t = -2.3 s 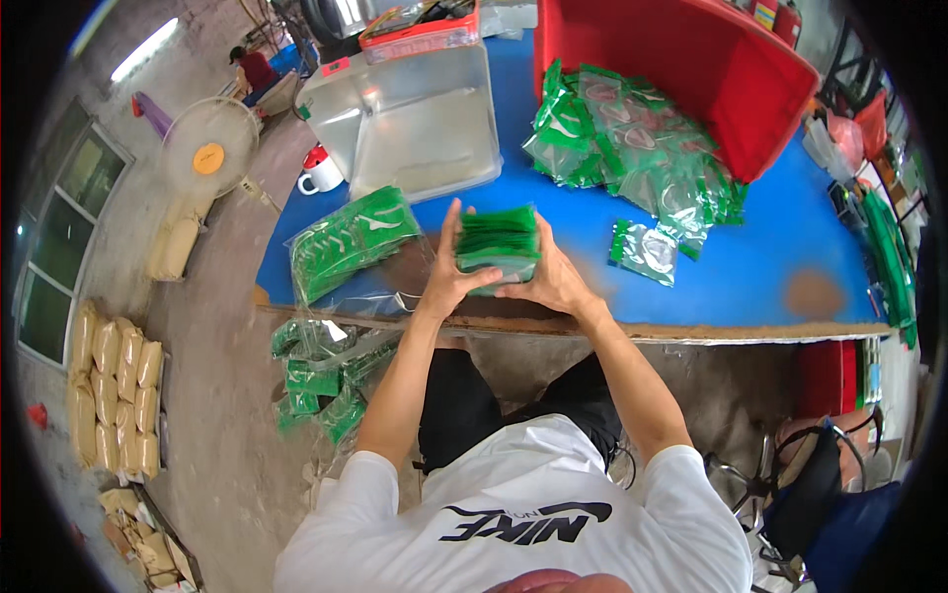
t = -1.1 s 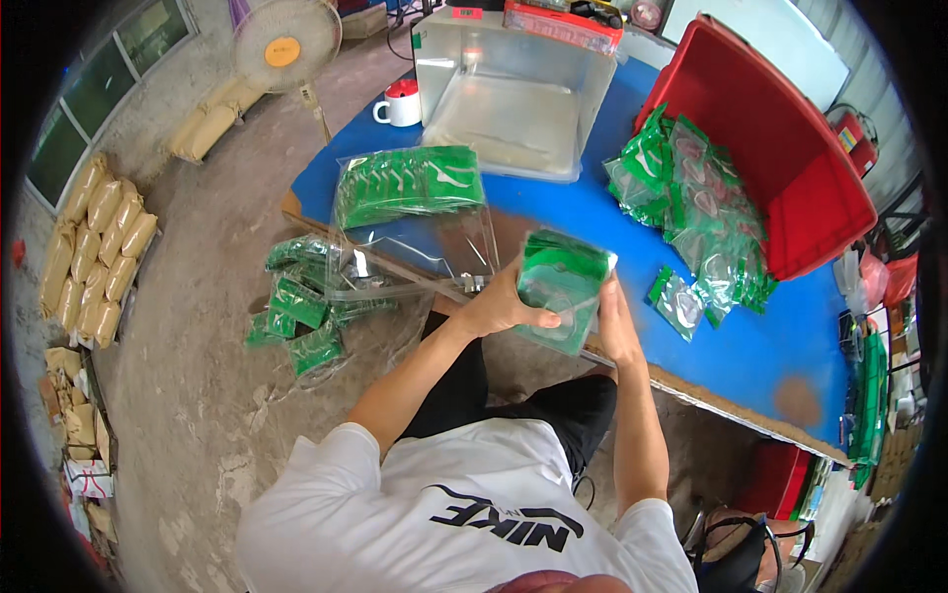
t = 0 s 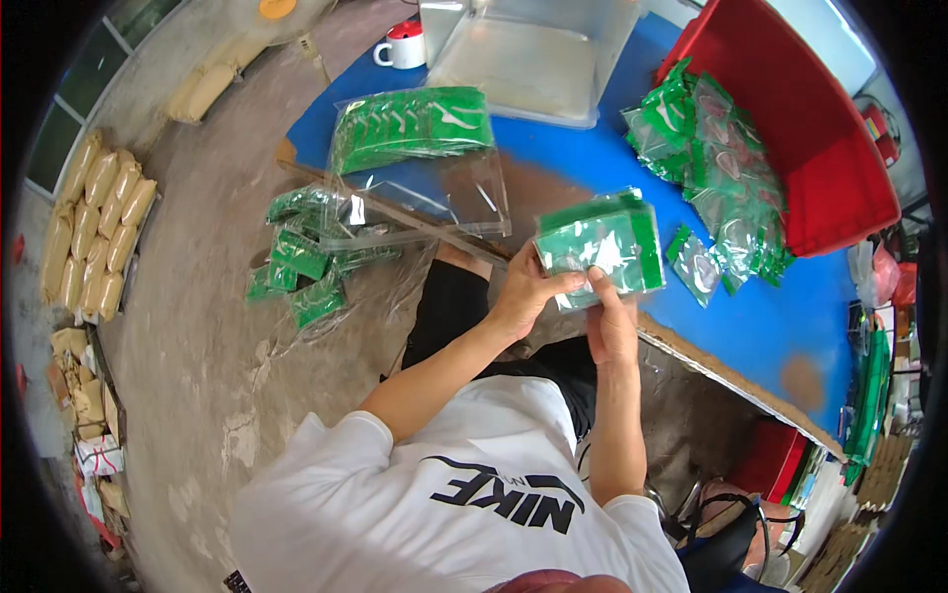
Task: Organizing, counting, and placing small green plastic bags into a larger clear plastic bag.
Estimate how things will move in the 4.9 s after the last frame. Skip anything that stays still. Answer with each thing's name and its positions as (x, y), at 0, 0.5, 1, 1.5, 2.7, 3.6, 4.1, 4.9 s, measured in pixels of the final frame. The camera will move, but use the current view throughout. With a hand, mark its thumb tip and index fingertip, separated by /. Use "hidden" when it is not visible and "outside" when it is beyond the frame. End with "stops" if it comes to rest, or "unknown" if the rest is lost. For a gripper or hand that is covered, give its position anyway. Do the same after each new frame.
squared stack of small green bags: (598, 252) (588, 322) (554, 322) (570, 299) (487, 222) (536, 194) (501, 178) (495, 201)
large clear plastic bag with green packets: (418, 153) (418, 153) (418, 153) (418, 153) (465, 169) (494, 183) (484, 181) (493, 201)
left hand: (582, 277)/(575, 240) (578, 329)/(568, 236) (528, 277)/(528, 249) (396, 221)/(419, 181) (491, 162)/(497, 155) (575, 163)/(571, 155) (464, 117)/(468, 139) (474, 162)/(459, 157)
right hand: (596, 269)/(611, 246) (585, 326)/(607, 271) (539, 328)/(565, 288) (604, 286)/(583, 276) (496, 189)/(479, 189) (557, 185)/(519, 167) (540, 145)/(500, 149) (535, 151)/(492, 165)

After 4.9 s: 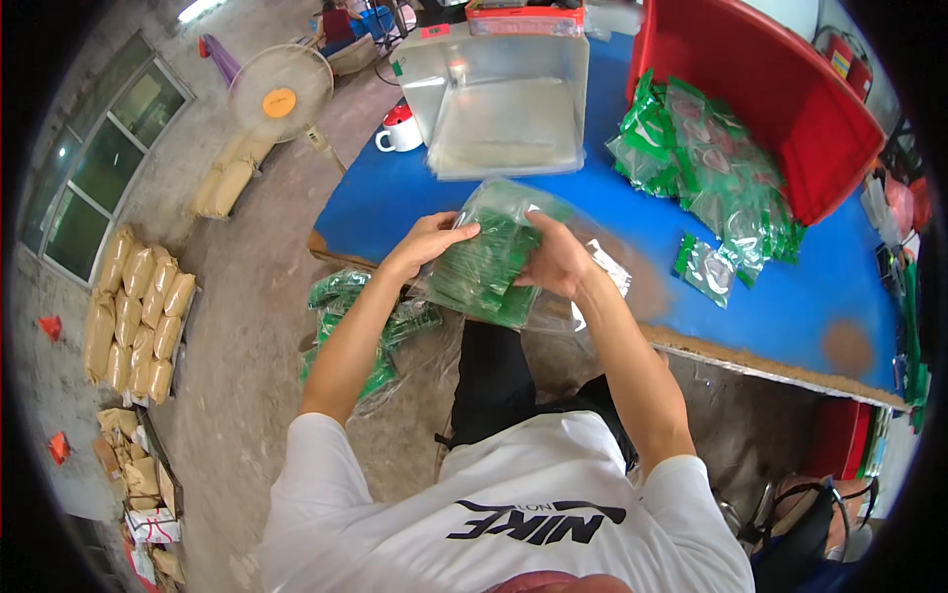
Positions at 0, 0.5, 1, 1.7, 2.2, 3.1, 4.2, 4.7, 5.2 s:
large clear plastic bag with green packets: (504, 259) (515, 263) (522, 254) (521, 262) (540, 282) (513, 267) (469, 254) (453, 241) (453, 241)
small green and clear packet: (704, 268) (704, 268) (704, 268) (704, 268) (704, 268) (704, 268) (627, 336) hidden hidden
loose pile of small green bags: (707, 170) (707, 170) (707, 170) (707, 170) (707, 170) (707, 170) (707, 170) (695, 173) (678, 190)
left hand: (478, 228)/(467, 225) (500, 225)/(506, 205) (475, 215)/(475, 209) (473, 200)/(463, 190) (484, 237)/(482, 222) (522, 233)/(514, 203) (471, 280)/(478, 226) (587, 317)/(583, 271) (588, 312)/(574, 267)
right hand: (527, 206)/(495, 227) (544, 225)/(560, 234) (573, 227)/(574, 235) (532, 273)/(519, 284) (552, 329)/(556, 319) (515, 305)/(515, 293) (645, 364)/(640, 337) (686, 147)/(707, 124) (701, 146)/(735, 139)

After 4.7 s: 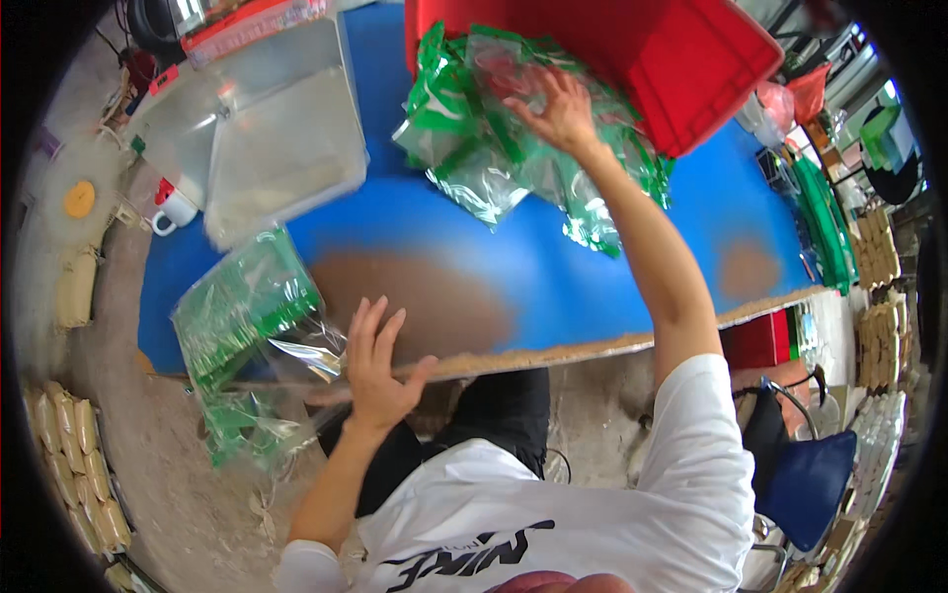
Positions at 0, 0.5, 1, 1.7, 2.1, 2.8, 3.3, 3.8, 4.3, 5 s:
large clear plastic bag with green packets: (255, 329) (255, 329) (255, 329) (265, 318) (223, 330) stops
loose pile of small green bags: (526, 133) (510, 155) (487, 202) (502, 195) (511, 180) stops
gathered bunch of small green bags: hidden hidden hidden hidden hidden (366, 311) (356, 364) (352, 374) (344, 393) (353, 368)
small green and clear packet: hidden hidden hidden hidden hidden hidden hidden hidden (394, 324) (368, 346)
left hand: (428, 357)/(404, 312) (430, 347)/(395, 305) (441, 329)/(410, 292) (282, 295)/(236, 268) (244, 322)/(209, 289) (388, 401)/(395, 403) (378, 378)/(384, 366) (362, 401)/(364, 381) (364, 424)/(359, 399) (372, 391)/(373, 370)
right hand: (508, 106)/(534, 71) (531, 96)/(574, 78) (500, 148)/(556, 105) (417, 258)/(435, 194) (373, 275)/(395, 213) (415, 297)/(417, 281) (378, 309)/(383, 291) (369, 352)/(379, 359) (382, 353)/(373, 309) (401, 377)/(390, 355)

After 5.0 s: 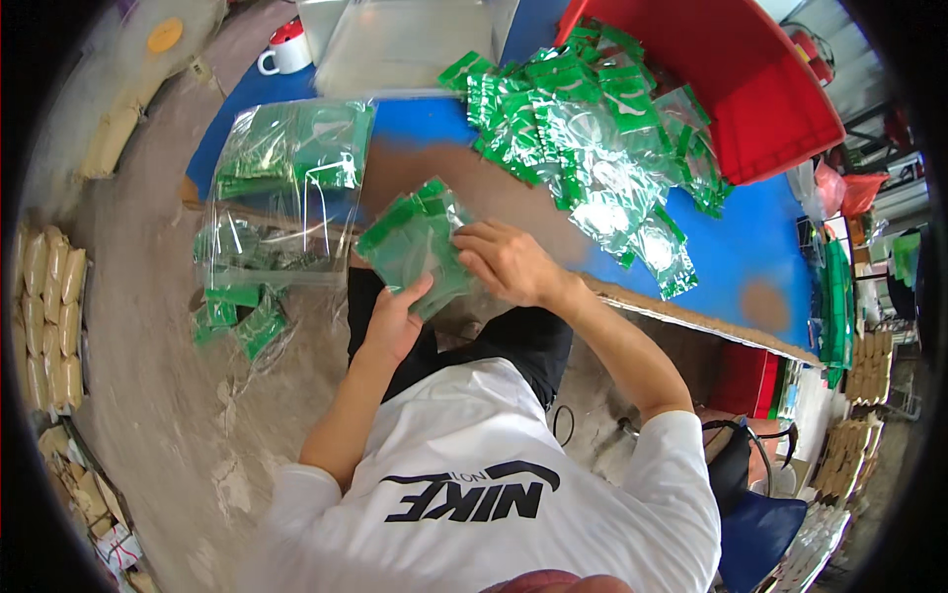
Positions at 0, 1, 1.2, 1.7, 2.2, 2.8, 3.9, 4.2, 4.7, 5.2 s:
gathered bunch of small green bags: (415, 249) (385, 276) (390, 296) (392, 267) (393, 271) (426, 263) (423, 263) (439, 251) (427, 253) (454, 256)
small green packet with white marking: hidden (446, 145) (418, 232) hidden hidden hidden hidden hidden hidden hidden
small green and clear packet: (470, 76) (470, 76) (470, 76) (457, 94) (479, 212) hidden hidden hidden hidden hidden
small green and clear packet: hidden hidden hidden hidden hidden hidden (546, 236) (475, 249) hidden hidden
left hand: (426, 277)/(428, 261) (392, 305)/(372, 277) (392, 313)/(384, 281) (388, 297)/(389, 272) (399, 308)/(406, 279) (421, 301)/(427, 276) (415, 298)/(420, 272) (424, 290)/(429, 264) (420, 295)/(421, 264) (435, 296)/(439, 268)
right hand: (465, 267)/(457, 247) (429, 217)/(446, 153) (447, 267)/(442, 238) (424, 133)/(456, 97) (496, 232)/(493, 231) (477, 260)/(486, 230) (519, 271)/(533, 241) (526, 232)/(544, 198) (502, 294)/(492, 275) (506, 282)/(516, 279)

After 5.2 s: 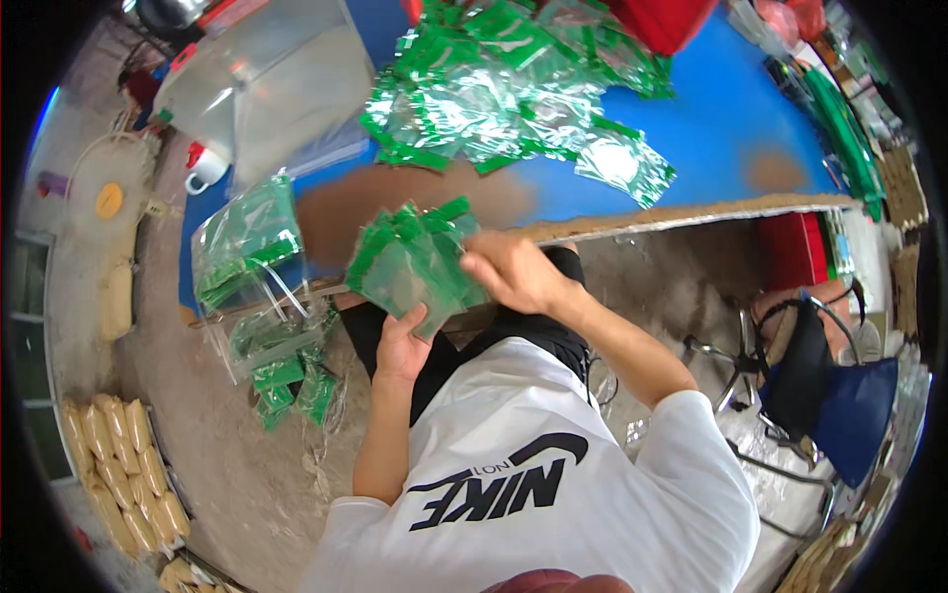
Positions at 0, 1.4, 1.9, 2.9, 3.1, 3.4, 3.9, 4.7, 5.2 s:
gathered bunch of small green bags: (415, 264) (432, 282) (412, 269) (384, 278) (385, 278) (383, 288) (378, 289) (388, 283) (388, 290)
small green and clear packet: hidden hidden hidden hidden hidden (405, 155) (394, 186) (388, 221) hidden
left hand: (417, 307)/(414, 278) (433, 331)/(432, 293) (419, 308)/(418, 279) (400, 317)/(401, 288) (397, 317)/(399, 285) (387, 340)/(385, 308) (399, 323)/(395, 292) (395, 322)/(393, 293) (393, 334)/(392, 303)
right hand: (466, 267)/(479, 259) (516, 189)/(540, 163) (450, 176)/(451, 164) (426, 259)/(411, 246) (402, 168)/(407, 132) (361, 220)/(393, 193) (400, 257)/(391, 248) (431, 236)/(425, 209) (449, 205)/(458, 169)

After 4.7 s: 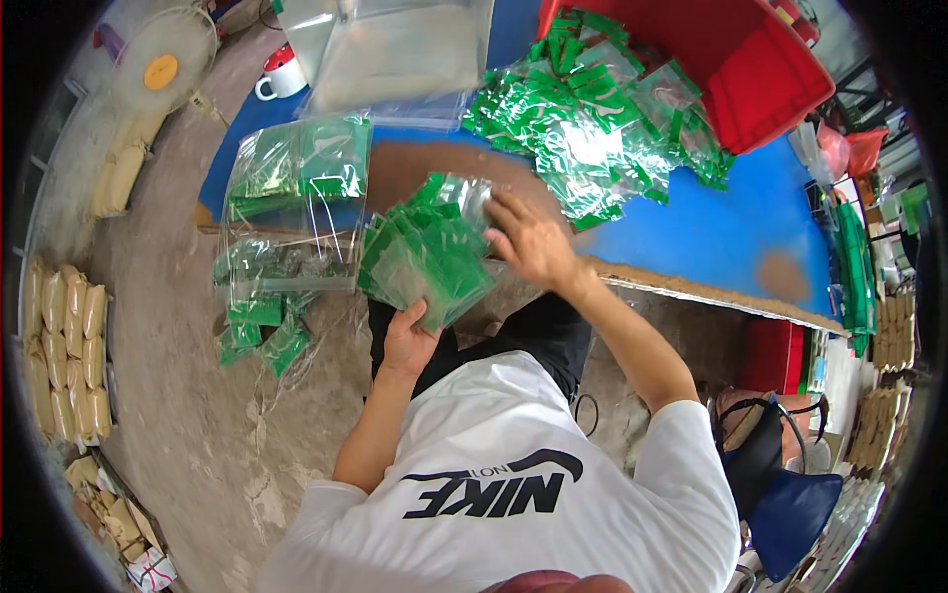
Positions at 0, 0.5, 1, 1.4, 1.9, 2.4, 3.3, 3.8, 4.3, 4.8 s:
gathered bunch of small green bags: (424, 262) (419, 269) (426, 260) (408, 270) (426, 267) (426, 270) (425, 225) (466, 175) (456, 175) (462, 169)
left hand: (420, 303)/(423, 274) (411, 313)/(417, 283) (421, 305)/(423, 275) (393, 323)/(403, 282) (414, 310)/(416, 281) (410, 312)/(418, 284) (399, 279)/(420, 247) (463, 233)/(432, 166) (476, 239)/(386, 146) (467, 212)/(423, 129)
right hand: (490, 234)/(491, 207) (512, 212)/(528, 182) (512, 169)/(544, 130) (499, 238)/(500, 228) (518, 148)/(515, 136) (596, 133)/(601, 113) (498, 230)/(481, 238) (476, 228)/(507, 165) (469, 226)/(493, 159) (470, 231)/(496, 146)

